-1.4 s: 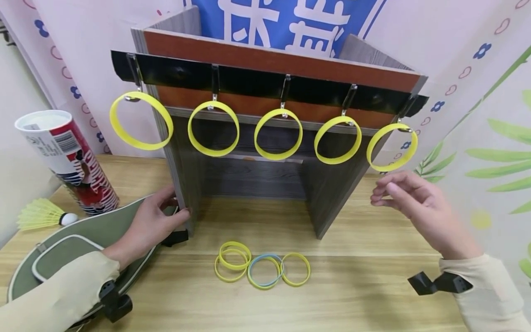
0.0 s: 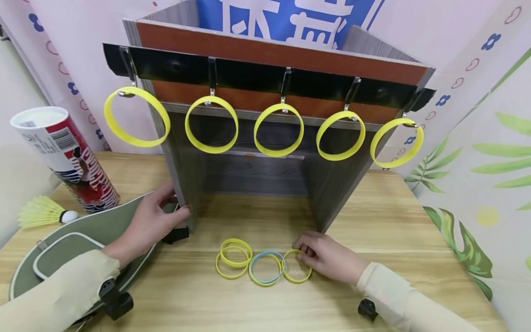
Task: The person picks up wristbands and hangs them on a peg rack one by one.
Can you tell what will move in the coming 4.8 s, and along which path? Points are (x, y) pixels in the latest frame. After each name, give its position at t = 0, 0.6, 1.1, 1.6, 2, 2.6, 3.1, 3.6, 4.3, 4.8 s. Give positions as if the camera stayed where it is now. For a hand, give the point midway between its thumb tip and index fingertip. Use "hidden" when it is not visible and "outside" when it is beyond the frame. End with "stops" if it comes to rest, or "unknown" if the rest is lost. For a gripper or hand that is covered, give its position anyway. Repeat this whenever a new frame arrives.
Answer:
yellow silicone wristband: (296, 266) (299, 263) (300, 253) (286, 233) (250, 232) (187, 227) (124, 179) (110, 127) (123, 117) (131, 121)
right hand: (289, 253) (294, 249) (296, 241) (283, 225) (251, 222) (197, 215) (149, 168) (141, 128) (141, 124) (147, 131)

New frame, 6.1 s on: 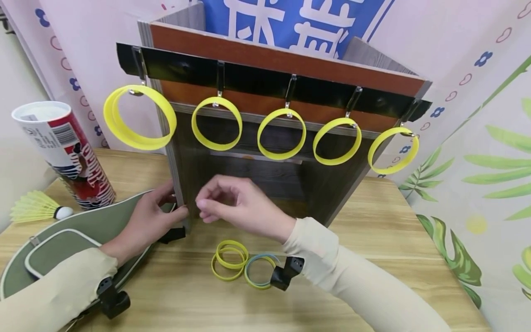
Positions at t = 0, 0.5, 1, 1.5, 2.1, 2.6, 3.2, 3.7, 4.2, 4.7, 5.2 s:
yellow silicone wristband: (232, 254) (232, 254) (232, 254) (234, 252) (235, 250) (231, 249) (215, 227) (204, 194) (209, 148) (210, 123) (212, 125)
right hand: (194, 205) (227, 228) (235, 246) (236, 245) (236, 238) (233, 237) (222, 216) (220, 189) (225, 155) (226, 140) (220, 144)

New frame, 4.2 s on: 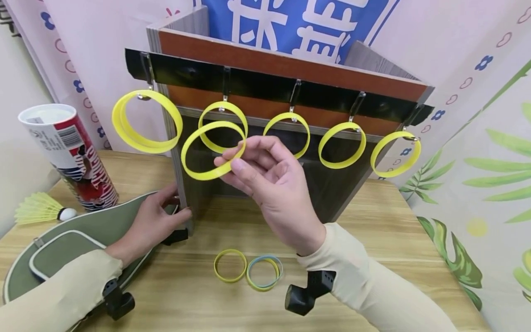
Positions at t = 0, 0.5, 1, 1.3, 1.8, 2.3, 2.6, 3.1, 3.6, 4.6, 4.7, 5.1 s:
yellow silicone wristband: (213, 150) (214, 126) (215, 128) (217, 130) stops
blue silicone wristband: (265, 271) (265, 271) (265, 271) (265, 271) (265, 271) (265, 271) (265, 271) (265, 271) (266, 271) (270, 255) (270, 250) (267, 230)
right hand: (230, 158) (231, 143) (225, 147) (224, 148) (223, 152) (224, 166) (228, 188) (256, 235) (268, 259) (275, 243) (275, 238) (276, 218)

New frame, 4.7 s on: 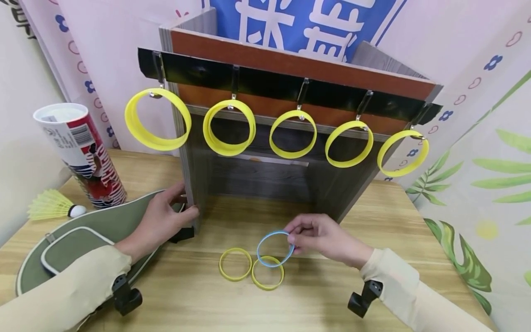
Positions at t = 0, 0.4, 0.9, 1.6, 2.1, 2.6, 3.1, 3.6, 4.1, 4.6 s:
blue silicone wristband: (275, 249) (274, 228) (289, 175) (291, 128) (292, 133) stops
right hand: (280, 237) (282, 217) (305, 172) (307, 140) (303, 146) (299, 154) (297, 164) (273, 208) (270, 249) (269, 263)

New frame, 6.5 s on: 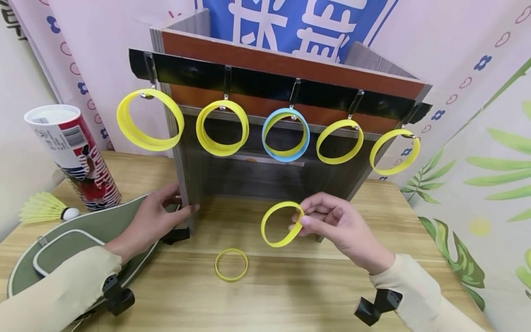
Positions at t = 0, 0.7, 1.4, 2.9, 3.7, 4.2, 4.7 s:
yellow silicone wristband: (282, 224) (331, 162) (346, 140) (342, 143) stops
right hand: (293, 216) (343, 170) (352, 153) (270, 215) (233, 256) (236, 253) (242, 253)

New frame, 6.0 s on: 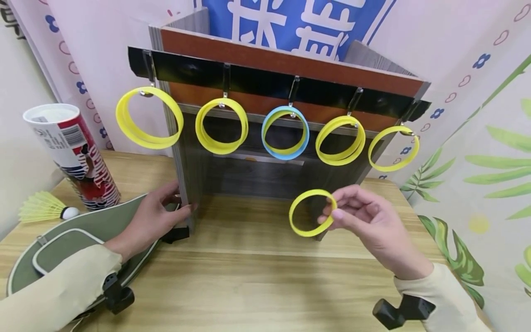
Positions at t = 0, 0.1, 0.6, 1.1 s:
yellow silicone wristband: (313, 213) (325, 204) (394, 152) (392, 148)
right hand: (324, 209) (336, 202) (401, 160) (399, 157)

